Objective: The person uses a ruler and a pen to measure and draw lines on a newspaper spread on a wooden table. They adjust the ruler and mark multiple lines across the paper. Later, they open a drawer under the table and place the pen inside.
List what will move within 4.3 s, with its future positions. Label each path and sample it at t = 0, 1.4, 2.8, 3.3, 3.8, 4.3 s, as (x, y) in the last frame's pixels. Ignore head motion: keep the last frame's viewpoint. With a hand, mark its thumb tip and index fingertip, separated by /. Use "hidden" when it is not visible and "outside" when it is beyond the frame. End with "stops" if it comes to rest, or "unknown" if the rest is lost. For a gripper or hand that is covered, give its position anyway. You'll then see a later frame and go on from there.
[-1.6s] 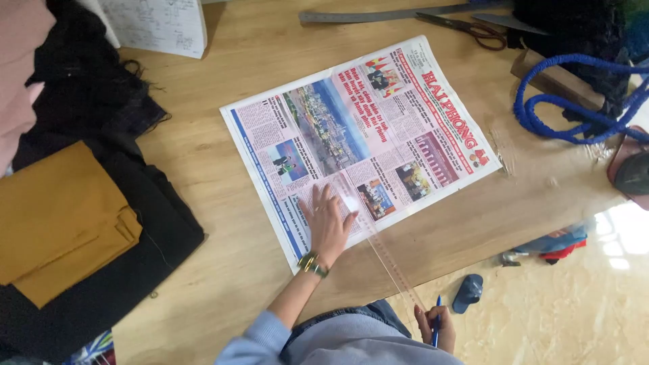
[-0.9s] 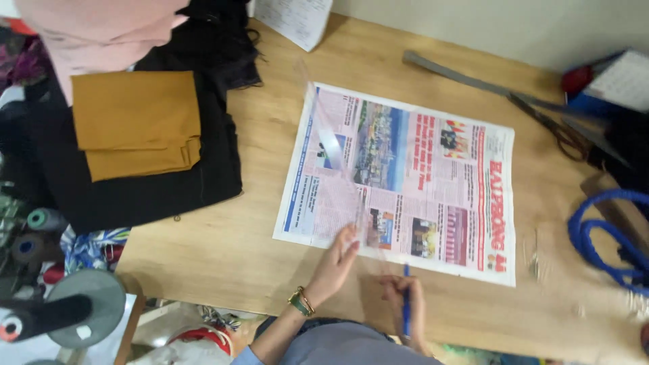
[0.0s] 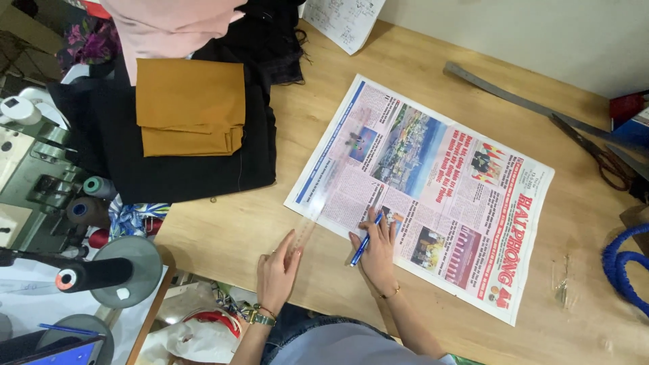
clear plastic ruler: (307, 223) (296, 228) (282, 218) stops
blue pen: (366, 239) (356, 254) stops
left hand: (300, 251)/(295, 232) (298, 238)/(294, 217) (284, 229)/(275, 207) (283, 238)/(277, 218) stops
right hand: (350, 235)/(359, 231) (340, 247)/(346, 240) (345, 244)/(348, 239) stops

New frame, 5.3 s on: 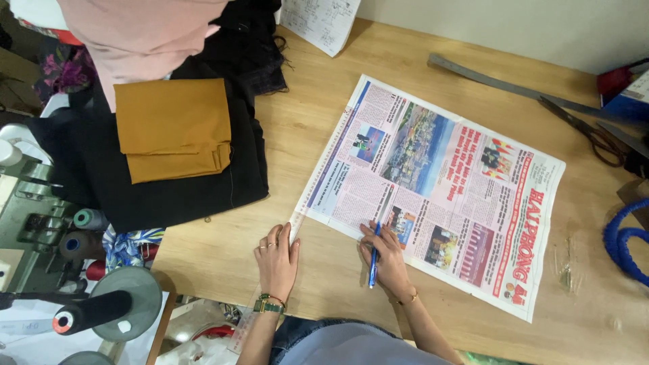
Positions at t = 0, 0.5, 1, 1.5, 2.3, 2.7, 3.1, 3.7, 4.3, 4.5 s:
blue pen: (374, 255) (374, 256) (374, 255) (374, 255) (374, 256) (392, 253) stops
right hand: (359, 245)/(361, 242) (359, 246)/(361, 244) (358, 245)/(361, 243) (358, 245)/(360, 242) (358, 246)/(361, 243) (378, 244)/(383, 239) stops

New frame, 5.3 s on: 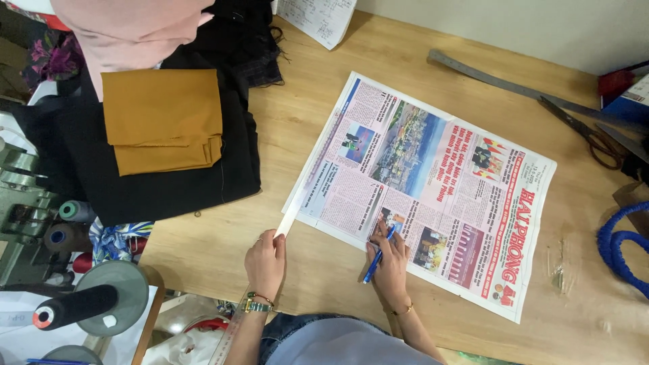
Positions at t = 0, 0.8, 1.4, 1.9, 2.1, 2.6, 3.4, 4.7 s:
left hand: (281, 237)/(278, 237) (280, 241)/(278, 240) (282, 240)/(276, 240) (285, 237)/(277, 228) (285, 238)/(276, 228) (284, 237)/(278, 222) (281, 234)/(283, 219) (284, 234)/(278, 219)

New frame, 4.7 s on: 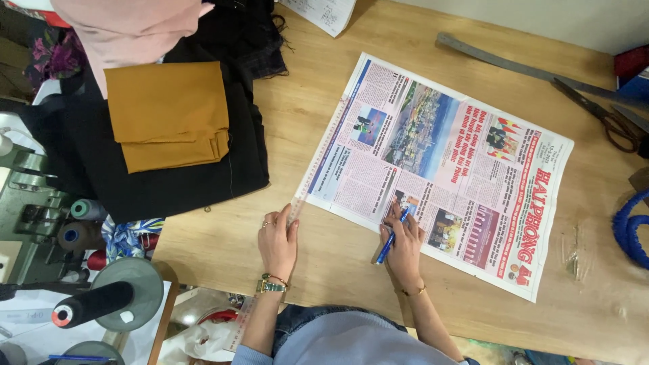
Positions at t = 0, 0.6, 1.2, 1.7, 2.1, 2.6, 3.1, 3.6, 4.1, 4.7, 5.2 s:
blue pen: (392, 236) (392, 236) (393, 239) (415, 239) (400, 218) (397, 219) stops
right hand: (379, 226)/(384, 222) (380, 226)/(385, 223) (380, 230)/(384, 225) (407, 225)/(404, 216) (390, 204)/(386, 198) (386, 205)/(379, 203) stops

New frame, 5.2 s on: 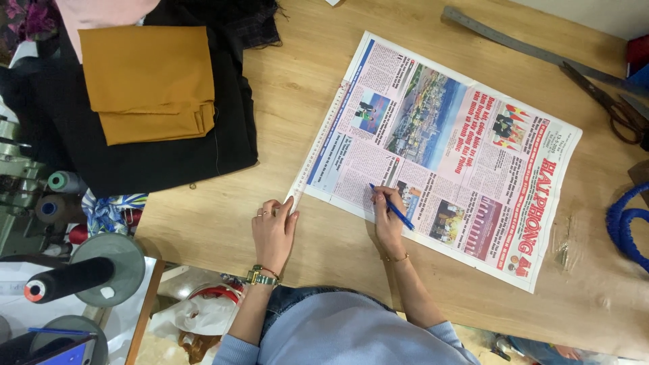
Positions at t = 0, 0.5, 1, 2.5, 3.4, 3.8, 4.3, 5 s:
clear plastic ruler: (293, 198) (303, 180) (315, 174) (247, 76) (374, 126) (367, 124) (357, 113) (360, 112)
blue pen: (391, 207) (406, 135) (370, 79) (369, 197) (517, 147) (524, 135) (515, 134) (502, 136)
left hand: (296, 213)/(292, 200) (333, 146)/(332, 135) (338, 116)/(343, 99) (259, 135)/(268, 145) (314, 116)/(318, 114) (324, 116)/(319, 109) (331, 104)/(324, 90) (337, 100)/(333, 87)
right hand: (381, 191)/(375, 188) (387, 123)/(383, 127) (352, 77)/(354, 81) (352, 187)/(350, 179) (518, 131)/(525, 131) (503, 124)/(499, 127) (492, 132)/(499, 133) (482, 135)/(488, 136)

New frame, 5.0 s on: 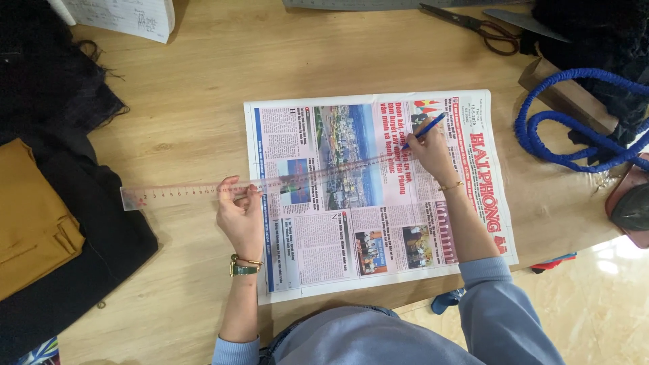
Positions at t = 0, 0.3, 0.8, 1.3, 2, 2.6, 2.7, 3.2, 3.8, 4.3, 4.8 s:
clear plastic ruler: (282, 182) (286, 182) (285, 179) (284, 177) (287, 170) (255, 181) (256, 180) (254, 174) (248, 172) (252, 170) (253, 170)
blue pen: (424, 131) (407, 136) (386, 143) (363, 148) (377, 146) (376, 145) (374, 147) (374, 149) (354, 155) (315, 151) (360, 148)
left hand: (252, 191)/(239, 181) (252, 189)/(240, 179) (251, 183)/(238, 175) (247, 182)/(237, 172) (247, 176)/(237, 166) (215, 185)/(202, 180) (214, 182)/(202, 179) (219, 176)/(205, 171) (217, 170)/(205, 166) (220, 170)/(208, 168) (221, 171)/(210, 171)
right hand: (406, 138)/(412, 136) (388, 144)/(393, 142) (367, 154)/(373, 150) (345, 158)/(350, 155) (360, 155)/(367, 152) (360, 151)/(366, 149) (356, 152)/(363, 150) (357, 154)/(364, 152) (335, 162)/(342, 159) (297, 164)/(301, 160) (338, 154)/(347, 152)

